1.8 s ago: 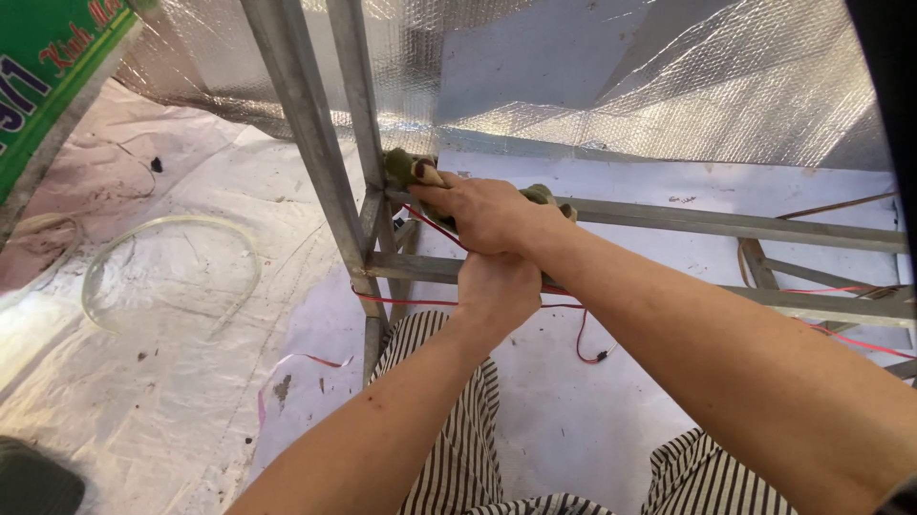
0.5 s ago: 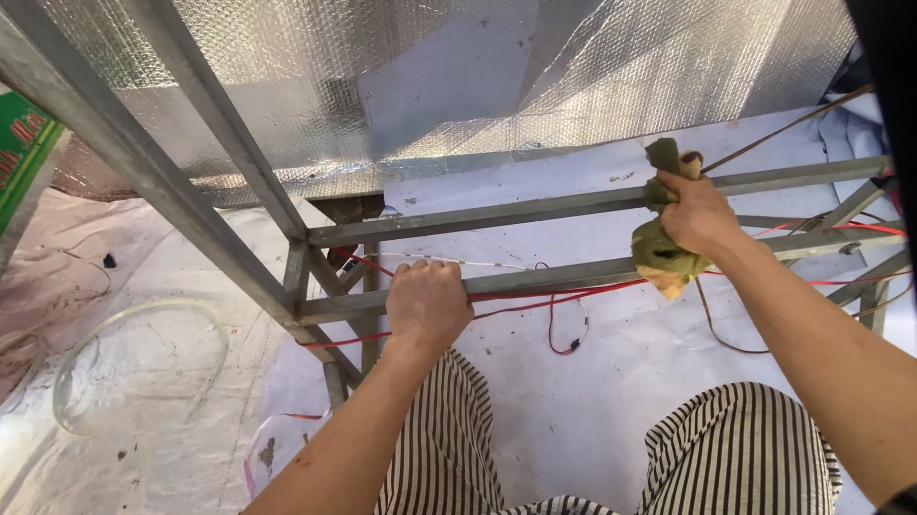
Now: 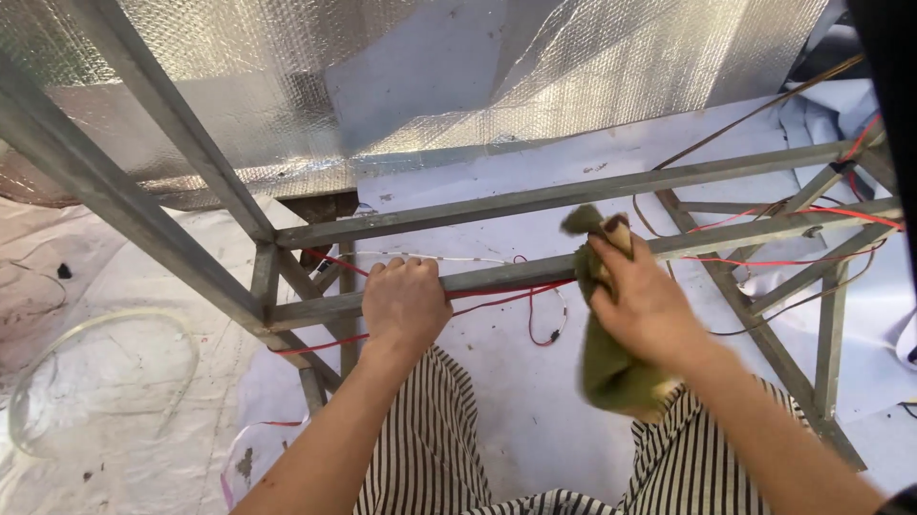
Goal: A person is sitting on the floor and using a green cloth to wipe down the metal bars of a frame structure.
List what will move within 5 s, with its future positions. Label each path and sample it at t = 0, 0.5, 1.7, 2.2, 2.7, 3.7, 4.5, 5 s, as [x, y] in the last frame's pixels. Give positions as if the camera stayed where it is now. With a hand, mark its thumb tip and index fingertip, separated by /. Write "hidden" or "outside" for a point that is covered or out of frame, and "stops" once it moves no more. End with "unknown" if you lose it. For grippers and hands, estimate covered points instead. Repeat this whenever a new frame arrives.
green and tan cloth: [609, 329] [702, 293] [583, 319] [665, 367] [680, 391] [701, 366] [632, 305] outside
left hand: [433, 288]/[427, 277] [437, 289]/[428, 275] [428, 292]/[427, 278] [428, 286]/[426, 288] [432, 293]/[429, 279] [443, 293]/[438, 276] [542, 274]/[514, 266] [598, 108]/[561, 108]
right hand: [600, 295]/[591, 244] [717, 271]/[709, 227] [596, 297]/[574, 249] [688, 334]/[711, 303] [696, 350]/[675, 352] [694, 335]/[678, 341] [613, 252]/[610, 281] outside

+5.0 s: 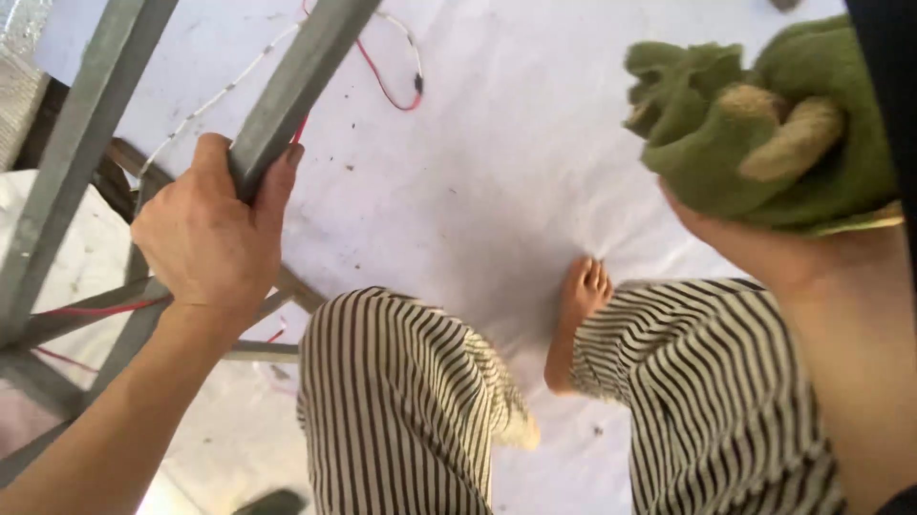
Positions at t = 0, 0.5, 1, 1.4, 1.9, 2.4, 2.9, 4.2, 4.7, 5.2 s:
green and tan cloth: [767, 132] outside outside hidden hidden hidden hidden hidden hidden hidden
left hand: [283, 153]/[230, 183] outside [792, 54]/[765, 38] unknown
right hand: [760, 182]/[727, 168] outside outside unknown

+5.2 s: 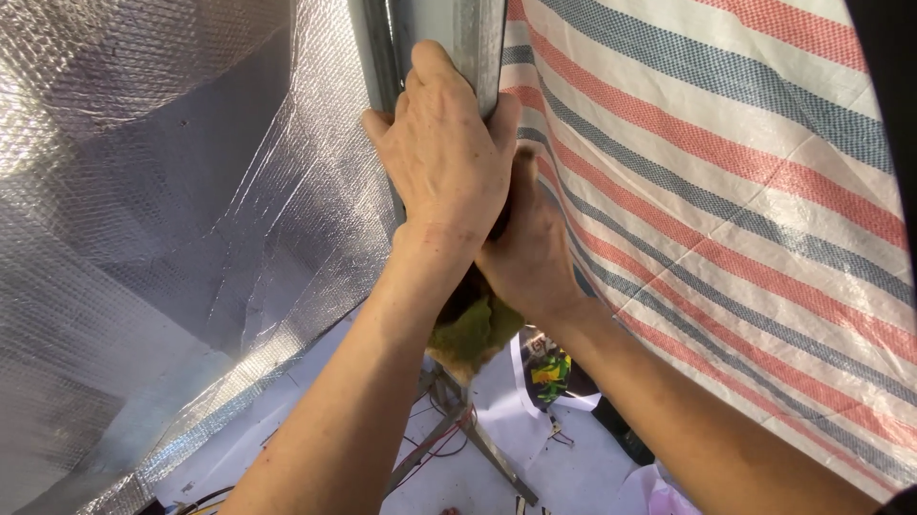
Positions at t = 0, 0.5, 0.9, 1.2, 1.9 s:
green and tan cloth: [473, 318] [462, 308] [463, 321] [470, 337] [469, 309]
left hand: [507, 98]/[457, 84] [501, 106]/[449, 92] [503, 119]/[455, 95] [510, 115]/[459, 93] [513, 109]/[461, 100]
right hand: [466, 215]/[509, 142] [454, 210]/[487, 157] [470, 234]/[488, 195] [462, 265]/[491, 222] [453, 211]/[485, 158]

